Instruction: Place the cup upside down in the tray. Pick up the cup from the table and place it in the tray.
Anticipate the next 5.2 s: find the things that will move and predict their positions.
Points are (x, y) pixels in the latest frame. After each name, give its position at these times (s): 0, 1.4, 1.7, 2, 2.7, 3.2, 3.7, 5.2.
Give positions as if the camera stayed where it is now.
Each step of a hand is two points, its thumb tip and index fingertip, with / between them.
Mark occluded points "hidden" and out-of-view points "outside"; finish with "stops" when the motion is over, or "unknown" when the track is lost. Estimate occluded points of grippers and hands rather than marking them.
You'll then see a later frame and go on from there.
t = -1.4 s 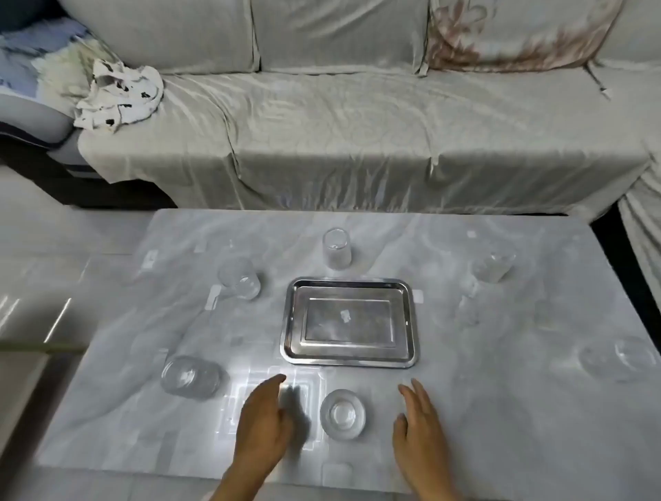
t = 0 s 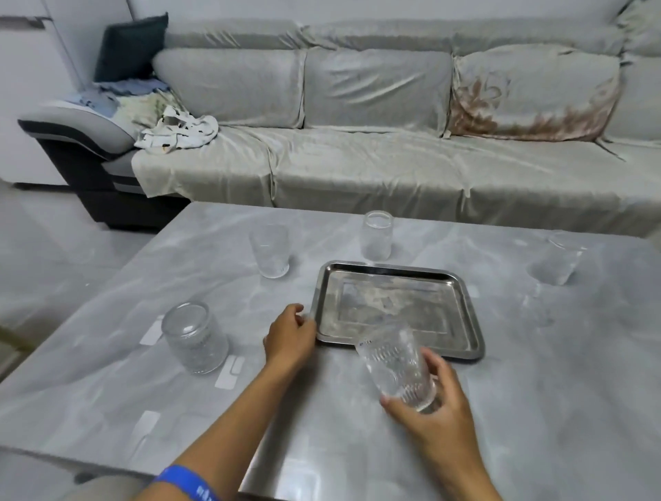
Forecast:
clear ribbed glass cup: (398, 368) (342, 306) stops
clear ribbed glass cup: (195, 338) (266, 281) (339, 220) (339, 247) (349, 263) stops
clear ribbed glass cup: (271, 251) (271, 251) (271, 251) (271, 251) (271, 251) (275, 249) (270, 225) (385, 269)
left hand: (309, 322)/(305, 309) (289, 301)/(261, 247) (358, 239)/(337, 195) (352, 256)/(340, 222) (358, 271)/(352, 243) (284, 243)/(269, 220) (292, 235)/(281, 237) (317, 294)/(317, 285)
right hand: (378, 404)/(409, 352) (281, 332)/(296, 262) (344, 251)/(367, 207) (360, 299)/(371, 264) (342, 314)/(352, 279) (350, 318)/(354, 277) (378, 297)/(384, 274) (368, 283)/(392, 249)

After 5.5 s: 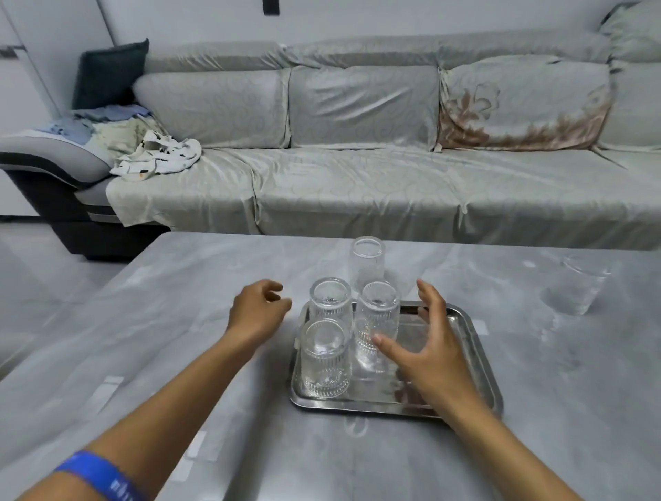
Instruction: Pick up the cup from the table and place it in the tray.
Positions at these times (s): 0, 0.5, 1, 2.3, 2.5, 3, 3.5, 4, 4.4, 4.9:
clear ribbed glass cup: (367, 260) (372, 260) (441, 210) (378, 360) stops
clear ribbed glass cup: hidden hidden hidden hidden hidden outside outside outside (522, 327) (423, 314)
left hand: (293, 294)/(286, 280) (385, 265)/(363, 239) (440, 259)/(381, 239) (333, 369)/(328, 326) (333, 369)/(328, 323) (534, 409)/(535, 322) (611, 422)/(612, 340) (512, 366)/(512, 313) (331, 285)/(330, 266) (300, 301)/(308, 309)
right hand: (373, 343)/(417, 283) (429, 338)/(443, 311) (448, 242)/(396, 241) (363, 368)/(376, 321) (364, 371)/(373, 321) (628, 468)/(637, 408) outside outside (502, 324)/(521, 289) (409, 317)/(421, 284)

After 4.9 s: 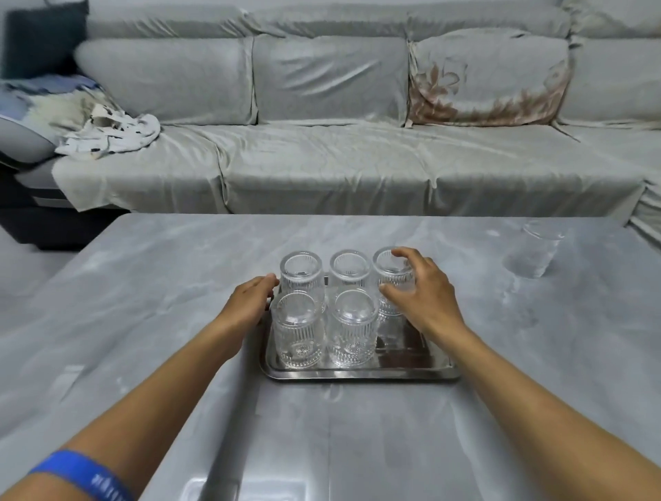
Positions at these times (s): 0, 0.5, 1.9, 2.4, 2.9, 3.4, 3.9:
clear ribbed glass cup: (535, 249) (535, 249) (553, 265) (413, 325) (407, 327) stops
left hand: (272, 275)/(282, 283) (278, 265)/(279, 260) (430, 241)/(430, 219) (339, 307)/(346, 287) (312, 331)/(317, 291) (296, 338)/(302, 288) (278, 349)/(289, 277)
right hand: (381, 285)/(392, 253) (384, 307)/(404, 252) (521, 267)/(552, 253) (395, 322)/(411, 292) (395, 334)/(400, 292) (413, 339)/(406, 279) (429, 354)/(408, 279)

